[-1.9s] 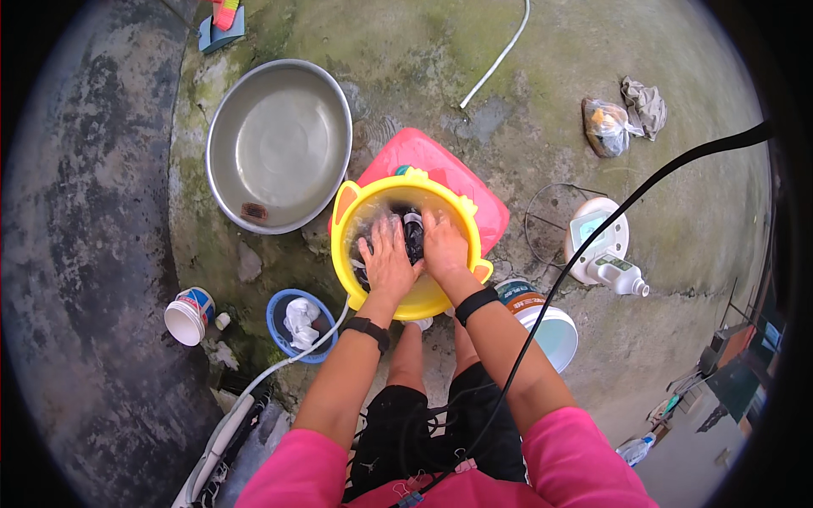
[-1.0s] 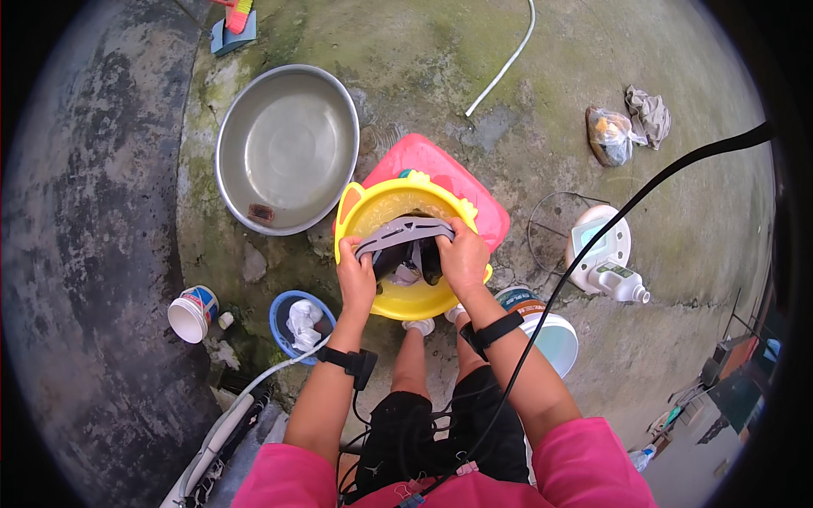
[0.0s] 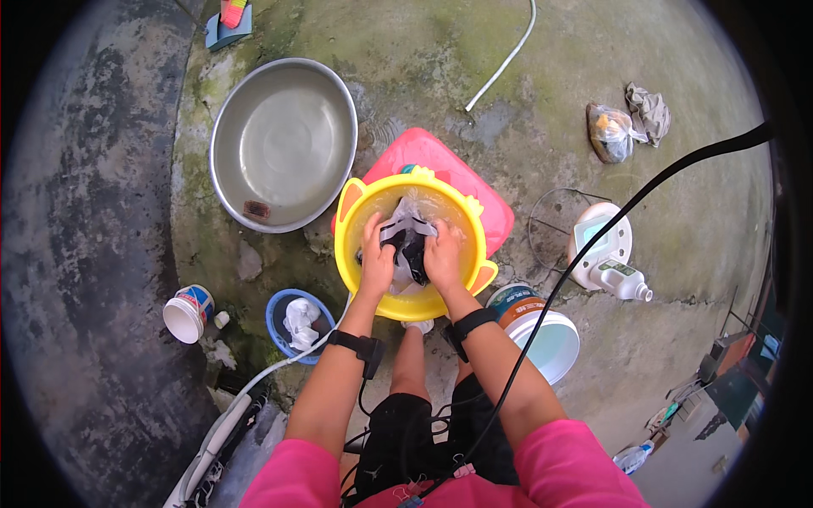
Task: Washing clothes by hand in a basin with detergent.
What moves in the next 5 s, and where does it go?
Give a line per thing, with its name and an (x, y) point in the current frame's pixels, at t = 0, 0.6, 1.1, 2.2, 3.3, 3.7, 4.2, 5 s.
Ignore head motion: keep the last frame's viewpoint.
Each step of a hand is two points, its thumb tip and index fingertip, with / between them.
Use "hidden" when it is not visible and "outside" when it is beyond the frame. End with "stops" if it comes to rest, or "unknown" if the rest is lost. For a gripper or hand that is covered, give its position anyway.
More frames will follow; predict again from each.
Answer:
black garment with grey waistband: (406, 244) (387, 244) (388, 245) (407, 260) (411, 259) (403, 233) (408, 254) (381, 243)
left hand: (390, 240)/(379, 210) (366, 217)/(388, 205) (388, 217)/(395, 216) (406, 247)/(396, 216) (389, 219)/(403, 223) (391, 234)/(371, 209) (397, 229)/(388, 210) (373, 223)/(382, 214)
right hand: (430, 229)/(432, 212) (368, 272)/(381, 262) (387, 236)/(396, 239) (426, 235)/(437, 223) (413, 208)/(423, 220) (415, 235)/(427, 201) (431, 231)/(428, 218) (375, 261)/(387, 260)

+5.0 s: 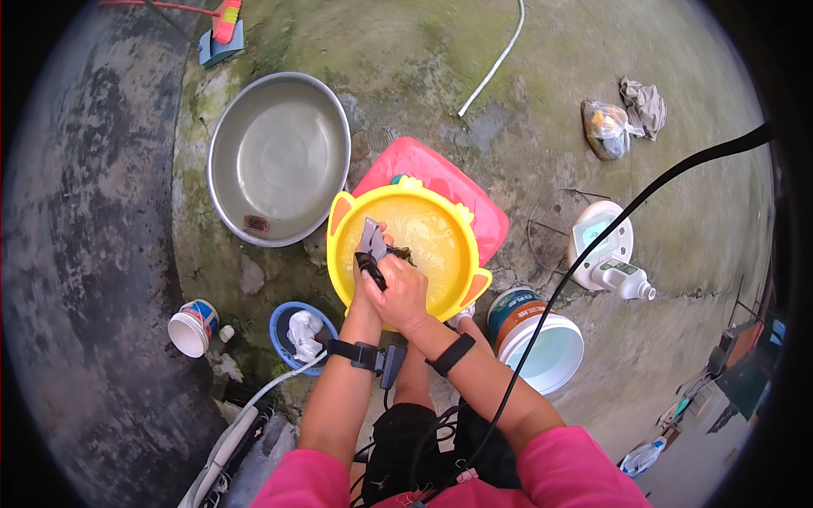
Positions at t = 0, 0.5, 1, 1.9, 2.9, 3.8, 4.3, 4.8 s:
black garment with grey waistband: (376, 254) (396, 262) (402, 252) (380, 264) (407, 239) (382, 255) (382, 257) (404, 244)
left hand: (367, 234)/(377, 225) (385, 240)/(395, 241) (391, 252)/(368, 231) (360, 239)/(376, 227) (399, 253)/(384, 218) (365, 219)/(373, 225) (373, 229)/(384, 230) (401, 253)/(391, 222)
right hand: (370, 272)/(382, 271) (401, 222)/(409, 225) (415, 247)/(435, 226) (358, 307)/(370, 299) (415, 235)/(436, 222) (372, 288)/(378, 273) (378, 245)/(391, 243) (418, 236)/(432, 228)

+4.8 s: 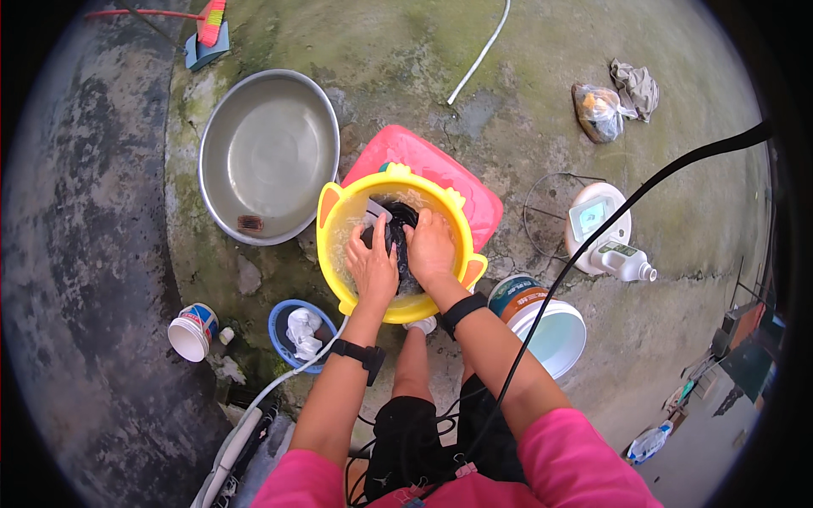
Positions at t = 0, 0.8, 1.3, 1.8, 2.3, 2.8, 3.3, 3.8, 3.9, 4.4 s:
black garment with grey waistband: (394, 235) (365, 240) (378, 245) (385, 228) (378, 226) (383, 239) (383, 257) (372, 260) (381, 253) (391, 245)
left hand: (391, 244)/(380, 213) (348, 231)/(357, 216) (358, 227)/(367, 223) (402, 252)/(389, 224) (398, 258)/(391, 228) (380, 254)/(367, 224) (349, 225)/(373, 217) (356, 230)/(366, 227) (347, 234)/(356, 229) (393, 258)/(375, 223)
right hand: (408, 225)/(422, 216) (379, 253)/(383, 238) (360, 265)/(374, 276) (414, 238)/(412, 245) (397, 236)/(425, 208) (403, 222)/(403, 204) (349, 302)/(360, 295) (383, 233)/(390, 241) (411, 221)/(414, 232) (405, 235)/(408, 201)

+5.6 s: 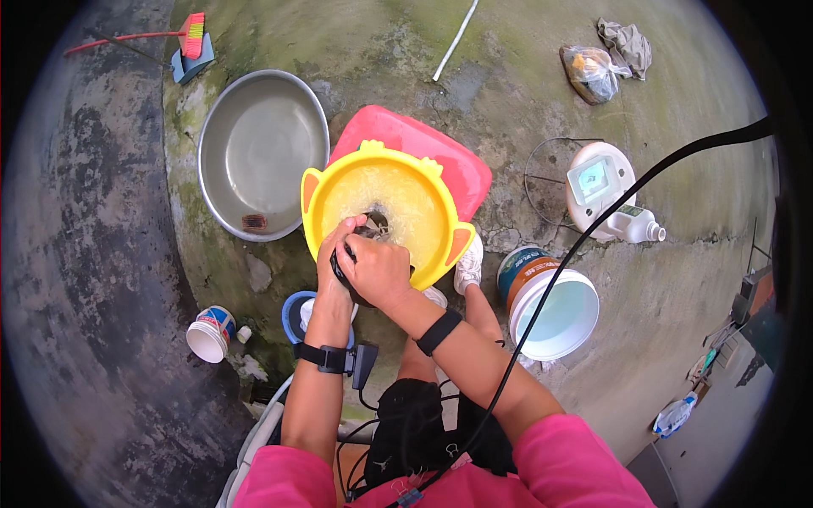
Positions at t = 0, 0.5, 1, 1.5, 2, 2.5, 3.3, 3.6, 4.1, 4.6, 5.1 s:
black garment with grey waistband: (360, 248) (378, 220) (372, 220) (338, 222) (323, 247) (296, 240) (314, 246) (315, 249) (356, 258) (362, 303) (361, 326)
yellow plastic basin with ears: (382, 220) (382, 220) (382, 220) (382, 220) (382, 220) (382, 220) (382, 220) (382, 220) (382, 220) (404, 220) (414, 237)
left hand: (349, 216)/(361, 215) (384, 239)/(360, 201) (385, 244)/(375, 196) (352, 237)/(348, 205) (355, 269)/(329, 213) (278, 226)/(309, 202) (318, 195)/(332, 197) (321, 187)/(333, 187) (328, 226)/(340, 225) (314, 298)/(325, 289) (301, 350)/(309, 340)
right hand: (338, 244)/(351, 247) (397, 230)/(402, 183) (412, 219)/(410, 199) (373, 215)/(373, 201) (369, 201)/(348, 202) (336, 203)/(326, 213) (314, 244)/(321, 243) (303, 248)/(310, 245) (375, 211)/(384, 177) (455, 213)/(445, 202) (466, 241)/(456, 234)

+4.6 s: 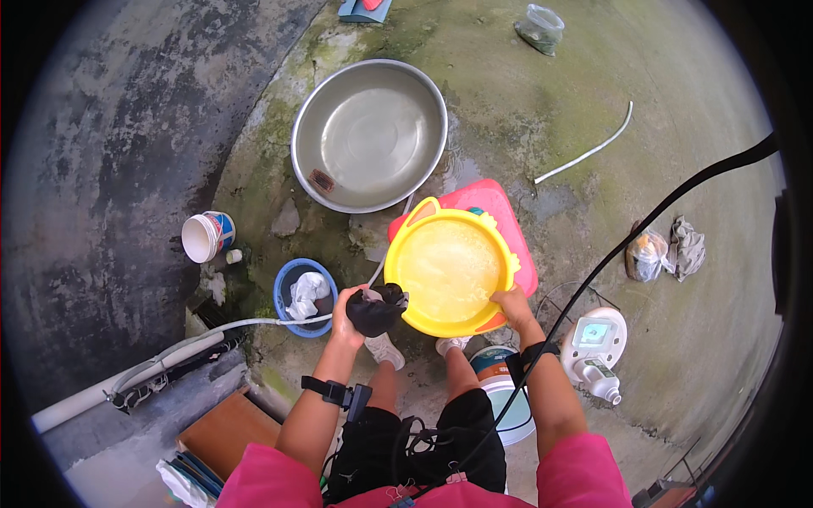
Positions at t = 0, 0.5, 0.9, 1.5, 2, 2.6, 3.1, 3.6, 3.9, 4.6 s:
black garment with grey waistband: (376, 310) (340, 330) (283, 368) (278, 407) (280, 396) (288, 404) (290, 400) (291, 339) (449, 292) (449, 292)
yellow plastic basin with ears: (450, 272) (445, 291) (377, 300) (206, 253) (256, 249) (281, 247) (338, 294) (299, 311) (391, 284) (448, 276)
left hand: (355, 284)/(367, 283) (306, 313)/(318, 310) (253, 364)/(259, 358) (251, 409)/(252, 404) (252, 398)/(254, 394) (259, 415)/(262, 411) (258, 400)/(262, 398) (262, 336)/(266, 335) (321, 334)/(320, 321) (335, 348)/(336, 347)
right hand: (491, 294)/(488, 281) (486, 318)/(482, 308) (415, 302)/(411, 297) (220, 248)/(226, 243) (285, 259)/(289, 252) (299, 250)/(306, 247) (342, 268)/(351, 262) (355, 315)/(355, 309) (452, 316)/(450, 308) (505, 321)/(511, 307)

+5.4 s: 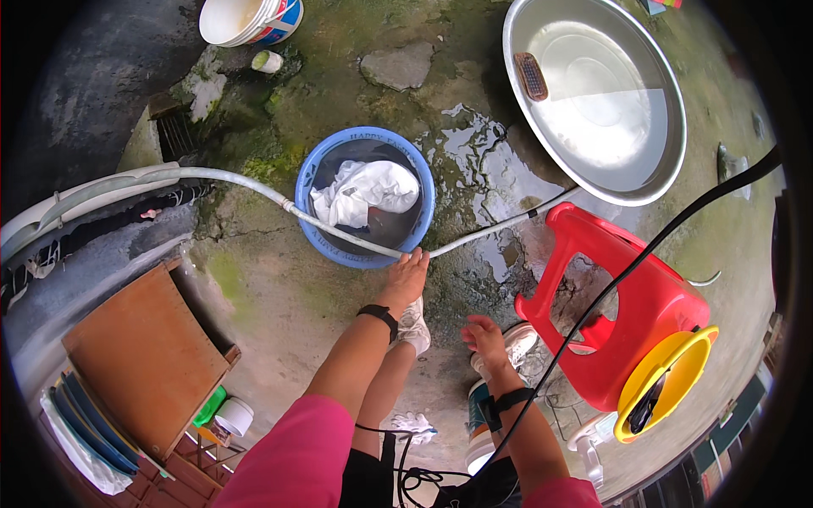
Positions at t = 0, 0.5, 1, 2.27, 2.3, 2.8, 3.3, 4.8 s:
long pale grey water hose: (290, 206) (283, 208) (316, 230) (331, 288) (329, 290) (367, 333) (466, 347) (447, 345)
left hand: (420, 271)/(423, 254) (399, 263)/(399, 260) (328, 325)/(339, 315) (449, 368)/(470, 350) (448, 364)/(469, 346) (606, 363)/(603, 335) (605, 390)/(614, 370) (651, 333)/(636, 336)
right hand: (470, 321)/(468, 314) (462, 306)/(461, 301) (476, 254)/(461, 252) (590, 354)/(576, 354) (589, 358)/(577, 358) (575, 369)/(560, 362) (638, 361)/(635, 349) (609, 386)/(600, 377)

